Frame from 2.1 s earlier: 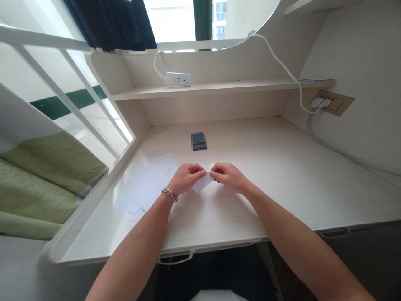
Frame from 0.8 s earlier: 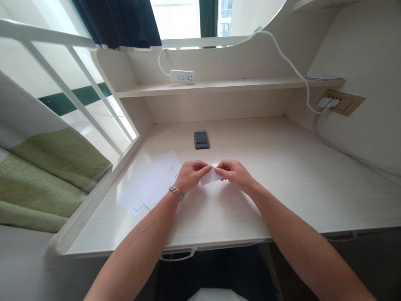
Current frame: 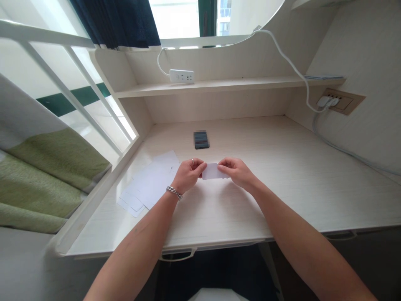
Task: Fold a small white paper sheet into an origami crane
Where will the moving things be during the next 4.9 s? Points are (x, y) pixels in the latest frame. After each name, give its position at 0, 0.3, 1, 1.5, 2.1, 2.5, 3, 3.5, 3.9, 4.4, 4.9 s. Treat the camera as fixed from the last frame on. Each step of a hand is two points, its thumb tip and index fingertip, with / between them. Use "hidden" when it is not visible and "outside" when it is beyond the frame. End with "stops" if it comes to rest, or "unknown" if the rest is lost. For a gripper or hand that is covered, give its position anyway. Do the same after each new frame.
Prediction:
left hand: (208, 164)/(207, 169) (210, 162)/(209, 172) (216, 171)/(212, 175) (217, 174)/(211, 177) (205, 158)/(207, 156) (212, 167)/(210, 169) (211, 169)/(210, 166) (209, 169)/(211, 169) (213, 170)/(211, 166) stops
right hand: (217, 167)/(218, 170) (217, 164)/(218, 168) (217, 164)/(217, 169) (216, 165)/(216, 170) (217, 164)/(215, 162) (219, 159)/(215, 164) (216, 170)/(212, 165) (217, 166)/(213, 169) (213, 171)/(211, 169) stops

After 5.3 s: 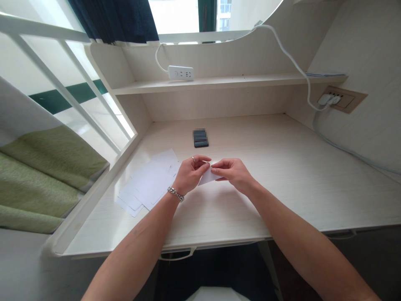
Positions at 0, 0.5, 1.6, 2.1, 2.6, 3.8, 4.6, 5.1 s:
small folded white paper: (209, 176) (208, 174) (209, 172) (210, 168) (209, 166) (209, 166) (211, 169) (212, 175)
left hand: (211, 164)/(211, 162) (209, 164)/(210, 159) (211, 164)/(209, 160) (217, 171)/(212, 164) (215, 170)/(211, 164) (212, 168)/(211, 166) (215, 171)/(212, 166) (212, 167)/(211, 170)

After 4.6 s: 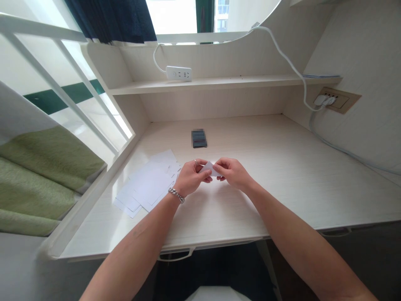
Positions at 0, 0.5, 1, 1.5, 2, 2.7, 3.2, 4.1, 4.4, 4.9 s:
small folded white paper: (210, 170) (211, 176) (211, 173) (198, 167) (201, 163) (211, 183) (211, 176) (209, 166) stops
left hand: (214, 171)/(211, 167) (211, 167)/(210, 170) (209, 165)/(207, 169) (199, 158)/(197, 162) (198, 156)/(196, 159) (207, 178)/(209, 180) (211, 169)/(209, 171) (207, 164)/(205, 163) stops
right hand: (213, 165)/(216, 171) (212, 169)/(213, 174) (216, 170)/(216, 175) (220, 166)/(219, 170) (220, 168)/(221, 171) (218, 176)/(218, 178) (216, 168)/(217, 170) (211, 169)/(208, 166) stops

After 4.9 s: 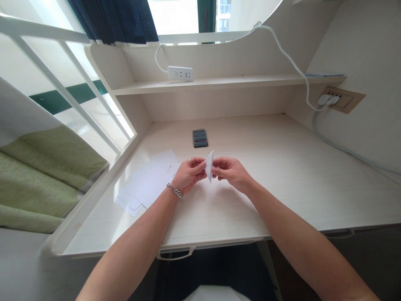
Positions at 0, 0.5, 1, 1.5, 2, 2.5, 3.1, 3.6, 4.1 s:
small folded white paper: (210, 166) (214, 162) (218, 166) (218, 168) (211, 161) (214, 161) (213, 165) stops
left hand: (207, 164)/(205, 163) (212, 163)/(210, 160) (211, 161)/(214, 159) (211, 165)/(211, 164) (205, 158)/(202, 159) (215, 169)/(210, 159) stops
right hand: (211, 170)/(209, 166) (216, 164)/(212, 163) (221, 166)/(214, 163) (215, 167)/(213, 160) (220, 152)/(219, 154) (217, 160)/(221, 148) (215, 160)/(215, 154) stops

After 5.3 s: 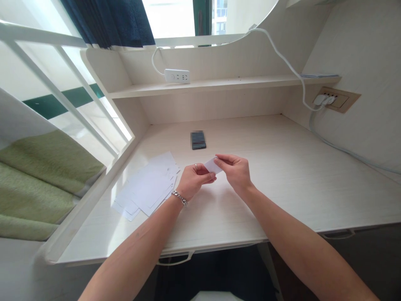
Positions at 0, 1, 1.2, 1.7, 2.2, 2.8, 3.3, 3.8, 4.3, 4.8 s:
small folded white paper: (213, 166) (214, 167) (213, 168) (208, 162) (209, 162) (209, 165) (212, 165) (213, 170) (213, 175) (210, 166)
left hand: (218, 175)/(213, 172) (209, 163)/(208, 170) (219, 175)/(213, 172) (215, 169)/(208, 165) (217, 168)/(209, 165) (216, 169)/(208, 168) (203, 159)/(205, 167) (211, 169)/(209, 169) (212, 168)/(210, 171) (215, 173)/(211, 174)
right hand: (215, 160)/(215, 155) (215, 159)/(216, 156) (213, 160)/(215, 158) (209, 167)/(211, 162) (213, 164)/(218, 159) (209, 166)/(214, 171) (212, 164)/(217, 168) (214, 160)/(215, 164) (212, 165)/(213, 170) (212, 162)/(214, 168)

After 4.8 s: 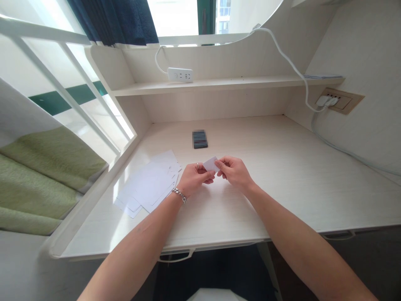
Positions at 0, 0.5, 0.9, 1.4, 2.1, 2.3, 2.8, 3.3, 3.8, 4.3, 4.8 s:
small folded white paper: (211, 165) (211, 168) (211, 172) (212, 173) (212, 165) (211, 164) (213, 163) (210, 173) (208, 174) (210, 177) (211, 173)
left hand: (216, 171)/(212, 173) (203, 159)/(204, 156) (211, 167)/(208, 166) (210, 169)/(209, 167) (216, 173)/(213, 172) (214, 170)/(210, 168) (202, 163)/(198, 159) (210, 169)/(208, 168) (207, 169)/(206, 168) (208, 172)/(209, 171) (207, 167)/(210, 165)
right hand: (214, 160)/(215, 166) (214, 166)/(215, 157) (213, 166)/(215, 167) (213, 165)/(216, 169) (216, 159)/(217, 163) (214, 161)/(216, 164) (215, 166)/(217, 165) (212, 170)/(213, 171) (212, 171)/(209, 167) (211, 170)/(208, 172) (212, 170)/(212, 170)

